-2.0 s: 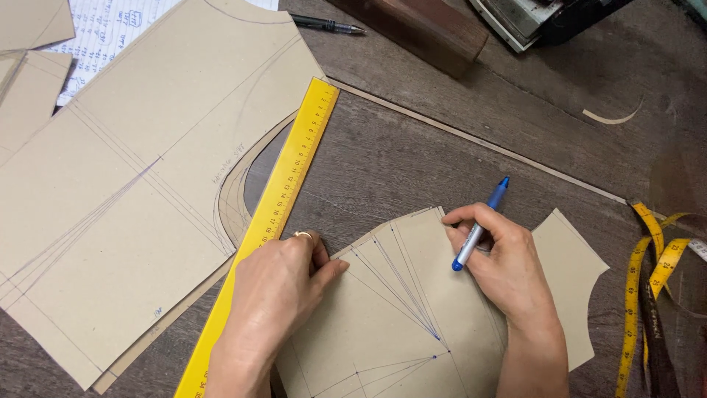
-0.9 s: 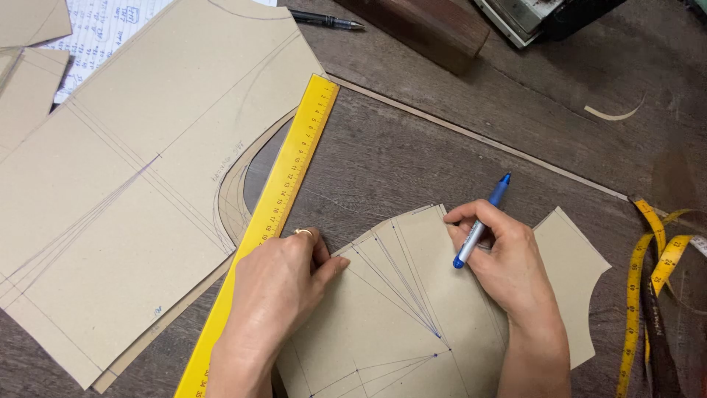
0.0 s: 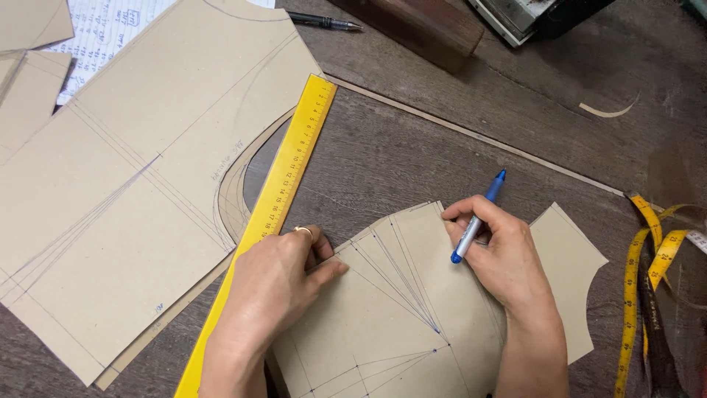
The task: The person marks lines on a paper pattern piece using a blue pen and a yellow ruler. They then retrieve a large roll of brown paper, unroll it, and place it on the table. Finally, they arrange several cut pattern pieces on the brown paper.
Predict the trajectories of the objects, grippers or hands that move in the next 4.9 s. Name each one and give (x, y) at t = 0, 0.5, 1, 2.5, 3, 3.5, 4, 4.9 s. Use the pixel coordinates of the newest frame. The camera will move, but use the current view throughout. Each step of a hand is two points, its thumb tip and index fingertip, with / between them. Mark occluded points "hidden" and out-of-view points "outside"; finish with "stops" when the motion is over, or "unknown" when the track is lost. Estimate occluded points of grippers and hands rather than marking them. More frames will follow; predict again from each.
blue pen: (479, 216) (503, 222) (593, 242) (539, 229) stops
yellow ruler: (257, 235) (257, 235) (257, 257) (221, 316) (222, 321) (223, 322) (204, 298) (213, 272)
light bodice pattern piece with two darts: (435, 325) (451, 331) (480, 341) (464, 357) stops
left hand: (341, 268)/(319, 268) (361, 273)/(342, 275) (290, 230)/(265, 200) (252, 289)/(244, 301) (254, 292)/(248, 306) (253, 295)/(245, 310) (243, 269)/(236, 276) (425, 293)/(395, 269)
right hand: (445, 226)/(443, 222) (468, 234)/(463, 224) (548, 253)/(542, 235) (504, 221)/(504, 225) (503, 220)/(504, 223) (503, 221)/(502, 223) (502, 221)/(503, 223) (506, 221)/(508, 226)

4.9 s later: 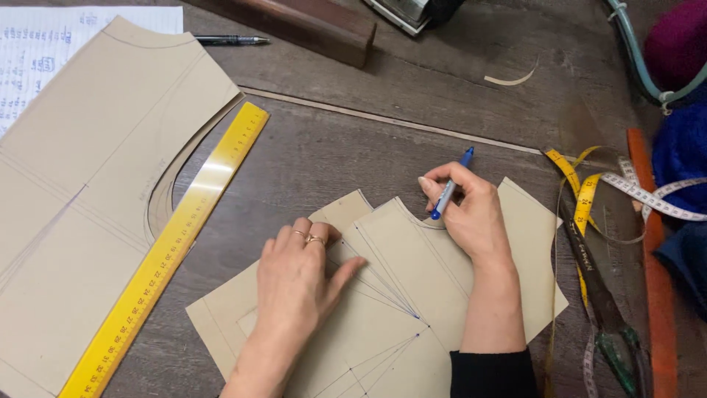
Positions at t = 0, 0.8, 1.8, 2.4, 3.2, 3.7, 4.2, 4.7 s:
blue pen: (453, 182) (461, 187) (574, 328) (570, 329) (640, 345) (685, 381) (549, 302) (519, 291)
light bodice pattern piece with two darts: (411, 315) (411, 315) (411, 315) (419, 328) (510, 257) (553, 288) (431, 245) (402, 258)
darker tan bodice pattern piece: (232, 307) (232, 307) (232, 307) (232, 307) (319, 378) (349, 348) (278, 248) (277, 260)
left hand: (361, 261)/(331, 244) (354, 239)/(331, 253) (345, 228)/(328, 243) (327, 389)/(364, 357) (297, 275)/(301, 268) (298, 290)/(281, 297) (205, 267)/(206, 268) (248, 287)/(252, 292)
right hand: (422, 183)/(426, 187) (430, 183)/(432, 183) (541, 321)/(552, 301) (532, 316)/(566, 290) (606, 314)/(637, 305) (659, 344)/(683, 341) (529, 277)/(542, 268) (490, 279)/(500, 266)

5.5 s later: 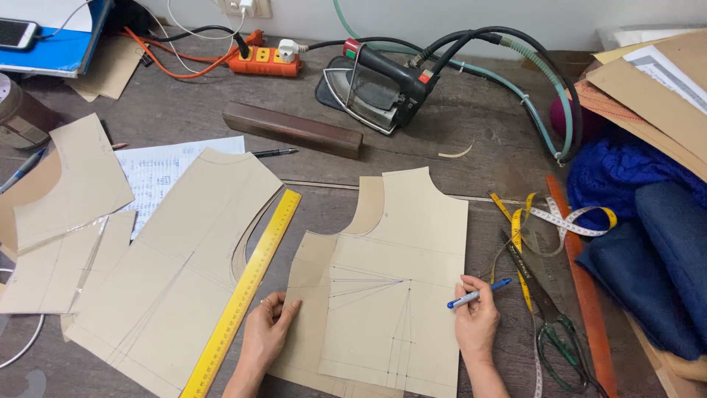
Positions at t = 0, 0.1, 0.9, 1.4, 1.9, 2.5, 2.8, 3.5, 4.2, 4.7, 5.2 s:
blue pen: (478, 293) (478, 293) (478, 294) (479, 294) (479, 294) (478, 294) (479, 294) (494, 304) stops
yellow ruler: (242, 297) (242, 297) (242, 297) (242, 297) (242, 297) (242, 297) (242, 297) (232, 305) (207, 322) (9, 312) (11, 282)
light bodice pattern piece with two darts: (398, 280) (397, 280) (398, 281) (398, 281) (399, 282) (399, 281) (399, 281) (415, 288) stops
darker tan bodice pattern piece: (313, 285) (312, 285) (313, 286) (310, 291) (308, 297) (309, 294) (310, 294) (330, 293) stops
left hand: (299, 301)/(299, 309) (299, 301)/(299, 309) (299, 302)/(299, 311) (299, 302)/(298, 309) (298, 303)/(298, 308) (297, 302)/(297, 309) (299, 302)/(297, 309) (273, 296)/(269, 288) (212, 341)/(201, 338) (73, 305)/(37, 306) (162, 256)/(133, 236)
right hand: (459, 288)/(463, 279) (458, 288)/(463, 279) (458, 289)/(462, 280) (460, 289)/(465, 280) (461, 289)/(465, 280) (460, 289)/(464, 280) (460, 289)/(464, 280) (474, 296)/(479, 289) stops

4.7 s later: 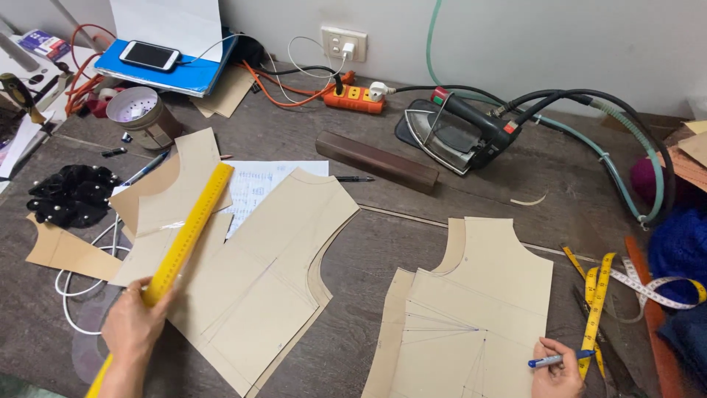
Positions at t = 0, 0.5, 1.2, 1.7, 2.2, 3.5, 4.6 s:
yellow ruler: (161, 281) (179, 260) stops
long beige bodice pattern with one dart: (263, 274) (267, 271) (315, 288) (319, 293) (318, 293) (325, 287) (315, 290)
left hand: (178, 285)/(149, 281) (248, 255)/(227, 233) (299, 263)/(286, 244) (303, 267)/(287, 249) (308, 271)/(290, 252) (291, 253)/(285, 242) outside/(323, 343)

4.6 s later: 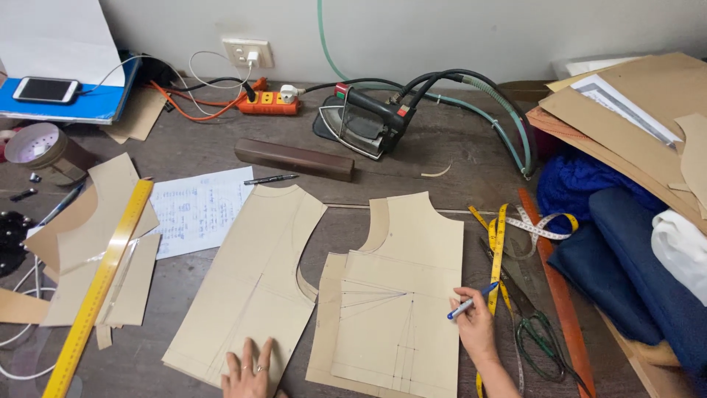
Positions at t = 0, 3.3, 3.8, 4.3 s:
blue pen: (472, 301) hidden hidden (670, 387)
right hand: (452, 302)/(455, 293) (590, 360)/(565, 309) outside outside

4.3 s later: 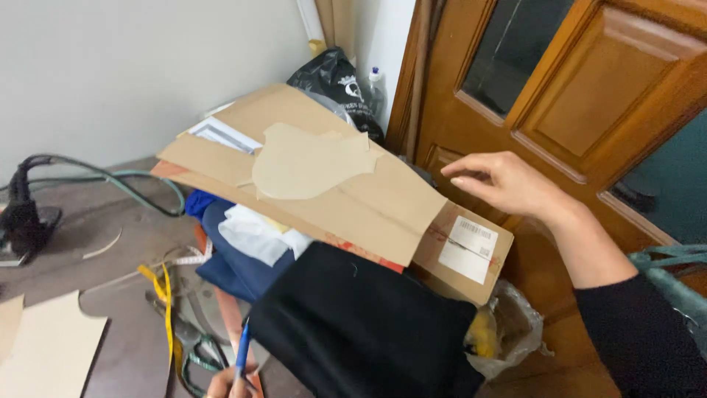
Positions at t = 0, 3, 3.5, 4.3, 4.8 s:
blue pen: (242, 356) (336, 226) (255, 332) outside outside
roll of brown paper: (340, 22) hidden outside outside outside
left hand: (242, 369)/(258, 370) (343, 236)/(338, 236) (273, 334)/(275, 335) outside outside

